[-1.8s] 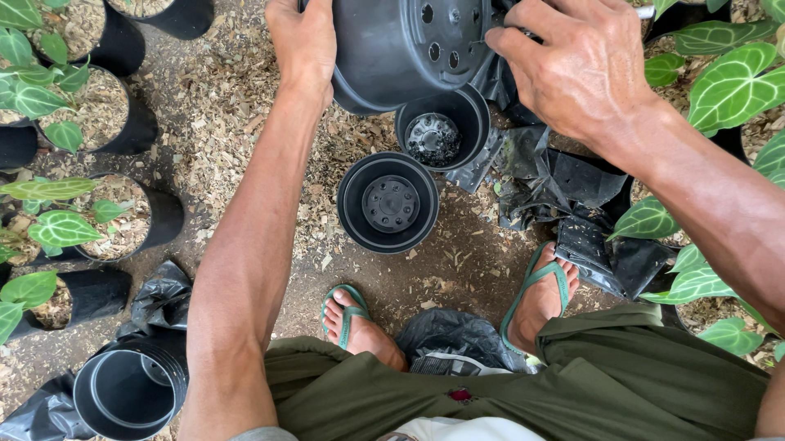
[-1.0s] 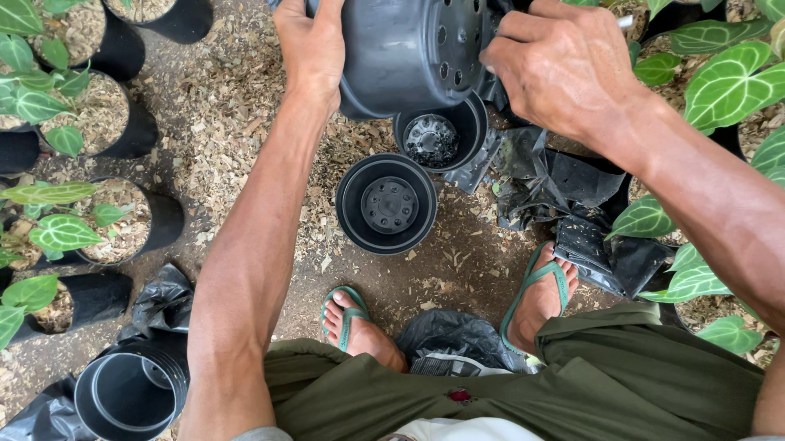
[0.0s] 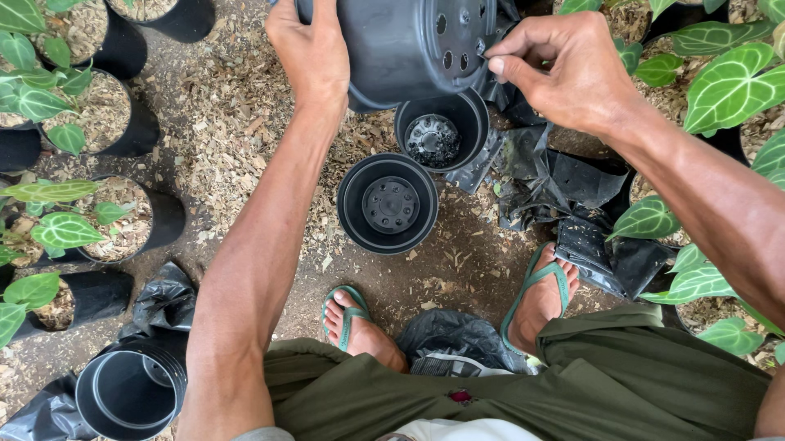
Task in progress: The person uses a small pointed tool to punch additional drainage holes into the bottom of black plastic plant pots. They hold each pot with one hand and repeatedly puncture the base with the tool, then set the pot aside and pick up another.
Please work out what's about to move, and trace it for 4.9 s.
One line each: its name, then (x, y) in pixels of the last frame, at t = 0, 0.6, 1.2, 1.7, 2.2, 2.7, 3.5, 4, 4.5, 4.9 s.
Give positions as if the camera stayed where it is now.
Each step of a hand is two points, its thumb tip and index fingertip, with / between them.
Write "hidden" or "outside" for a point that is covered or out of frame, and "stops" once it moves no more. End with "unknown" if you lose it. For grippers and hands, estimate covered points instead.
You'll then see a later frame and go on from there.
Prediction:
black plastic plant pot: (407, 47) (411, 37) (409, 50) (400, 57) (405, 57) (406, 59) (409, 59) (407, 53) (416, 47) (424, 73)
small pointed metal tool: (493, 54) (493, 36) (517, 77) (502, 35) (535, 27) (497, 49) (502, 43) (525, 49) (503, 23) (533, 58)
left hand: outside/(339, 5) outside/(344, 14) outside/(351, 10) outside/(346, 14) outside/(351, 10) outside/(346, 14) outside outside/(349, 18) (348, 3)/(365, 6) (379, 25)/(395, 17)
right hand: (495, 64)/(492, 59) (501, 31)/(496, 43) (506, 57)/(503, 81) (509, 47)/(509, 38) (526, 45)/(511, 43) (514, 54)/(508, 53) (519, 55)/(515, 50) (509, 50)/(504, 42) (509, 41)/(506, 31) (507, 74)/(507, 59)

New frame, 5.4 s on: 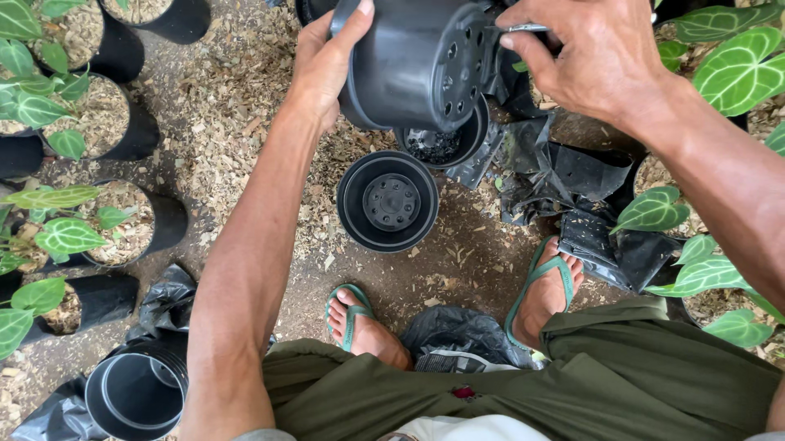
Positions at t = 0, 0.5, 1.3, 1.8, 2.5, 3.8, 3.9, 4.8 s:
black plastic plant pot: (415, 64) (418, 63) (428, 53) (433, 59) (429, 58) (411, 67) (408, 68) (331, 38)
small pointed metal tool: (520, 28) (505, 40) (500, 19) (499, 33) (524, 57) (498, 33) (498, 36) (457, 63)
left hand: (368, 10)/(379, 18) (370, 9)/(385, 18) (380, 25)/(390, 11) (386, 20)/(400, 20) (379, 23)/(393, 18) (363, 28)/(376, 34) (358, 27)/(371, 28) (369, 40)/(361, 57)
right hand: (513, 43)/(511, 30) (505, 45)/(506, 39) (509, 34)/(504, 30) (509, 40)/(516, 38) (498, 56)/(501, 57) (514, 41)/(510, 49) (514, 38)/(509, 44) outside

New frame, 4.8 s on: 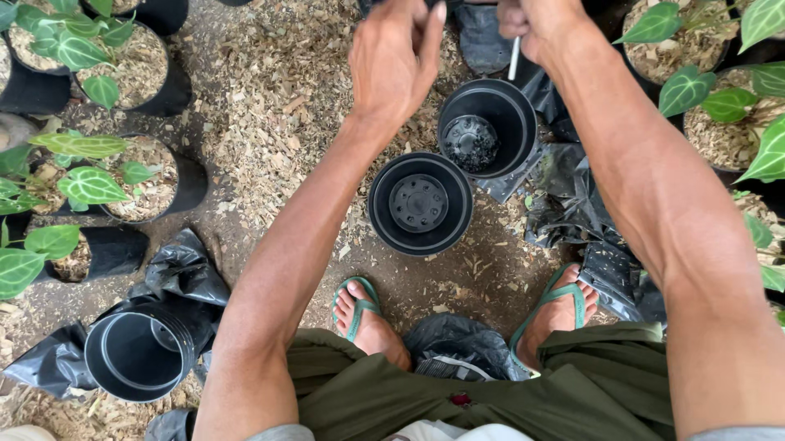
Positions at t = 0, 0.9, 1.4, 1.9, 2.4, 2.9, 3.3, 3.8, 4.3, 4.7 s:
black plastic plant pot: (399, 5) outside stops
black plastic plant pot: (420, 203) (417, 170) (463, 122) (490, 4) (498, 4) (498, 11) (496, 16) (504, 28) (502, 16) (493, 15)
small pointed metal tool: (514, 55) (474, 112) (495, 84) (529, 37) outside outside outside (617, 4) (556, 9) (565, 68)
left hand: (438, 13)/(425, 30) (460, 188)/(446, 200) (469, 66)/(456, 89) outside outside outside outside outside outside outside
right hand: outside (484, 113)/(483, 112) (539, 7)/(541, 10) unknown

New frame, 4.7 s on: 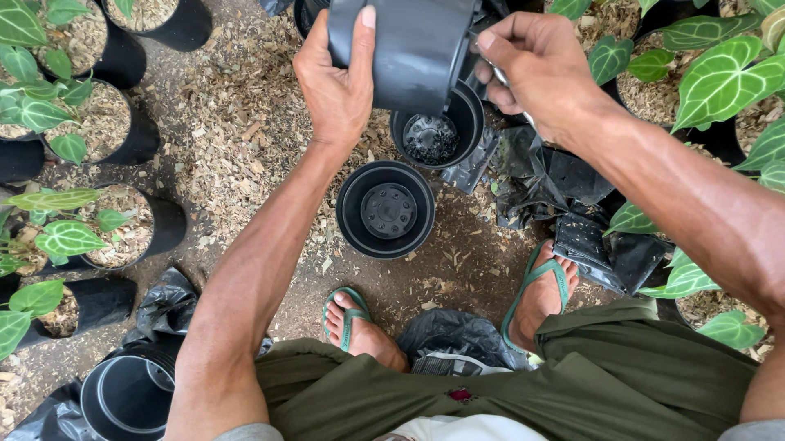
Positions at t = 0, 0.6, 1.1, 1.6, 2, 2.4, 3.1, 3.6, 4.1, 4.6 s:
black plastic plant pot: (407, 51) (410, 79) (401, 78) (407, 86) (378, 68) (389, 73) (396, 75) (393, 77) (399, 83) (406, 73)
small pointed metal tool: (500, 76) (502, 31) (503, 29) (480, 29) (499, 58) (468, 32) (475, 22) (467, 32) (468, 40) hidden
left hand: (367, 17)/(369, 19) (362, 22)/(370, 50) (350, 22)/(362, 46) (355, 25)/(366, 46) (316, 9)/(328, 34) (332, 8)/(342, 34) (346, 7)/(349, 18) (346, 11)/(353, 16) (354, 15)/(361, 26) (356, 3)/(355, 20)
right hand: (481, 38)/(476, 53) (478, 49)/(488, 25) (496, 43)/(495, 45) (460, 46)/(469, 36) (478, 65)/(470, 57) (492, 40)/(486, 32) (506, 45)/(483, 37) (493, 52)/(483, 50) (485, 55)/(483, 54) (512, 39)/(505, 33)

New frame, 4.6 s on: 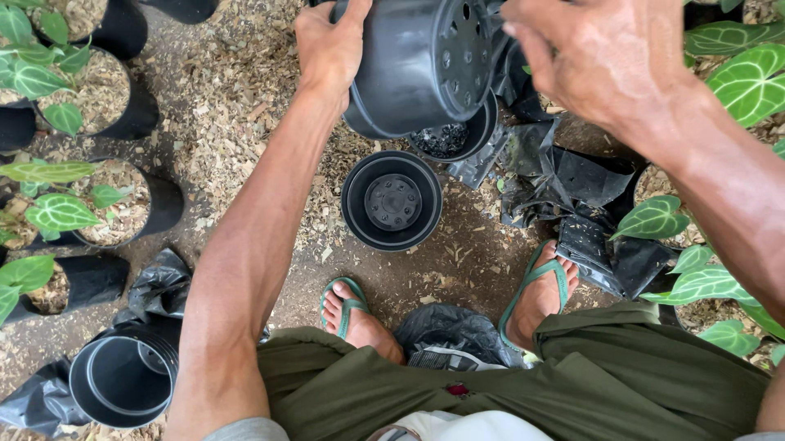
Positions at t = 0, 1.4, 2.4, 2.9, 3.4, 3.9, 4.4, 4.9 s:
small pointed metal tool: hidden (506, 50) (513, 39) (524, 20) (510, 14) (494, 21) (520, 41) (487, 44)
left hand: outside/(366, 6) outside/(370, 8) outside/(372, 19) outside/(361, 9) outside/(369, 5) outside/(367, 15) outside/(365, 22) outside/(361, 32)
right hand: (533, 32)/(525, 25) (485, 52)/(485, 50) (490, 40)/(501, 32) (525, 34)/(522, 24) (535, 40)/(514, 33) (513, 43)/(509, 43) (503, 46)/(503, 44) (493, 53)/(490, 52)

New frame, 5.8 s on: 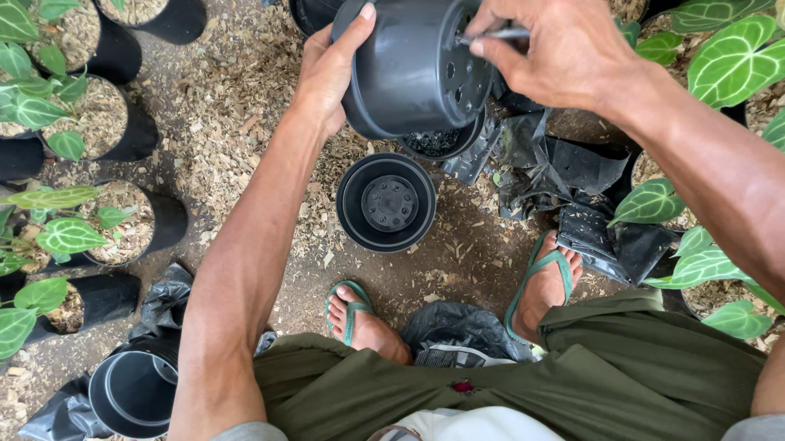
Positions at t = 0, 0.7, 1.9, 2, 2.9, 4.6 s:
black plastic plant pot: (415, 67) (402, 55) (413, 69) (412, 69) (410, 70) (400, 51)
small pointed metal tool: (500, 36) (490, 56) (471, 7) (470, 7) hidden (495, 42)
left hand: (370, 11)/(384, 21) (354, 26)/(369, 25) (352, 7)/(369, 25) (353, 6)/(370, 27) (366, 12)/(375, 28) (362, 25)/(367, 14)
right hand: (478, 53)/(478, 39) (467, 51)/(469, 49) (512, 15)/(493, 8) (513, 16)/(493, 10) (507, 14)/(494, 11) (489, 21)/(478, 43)

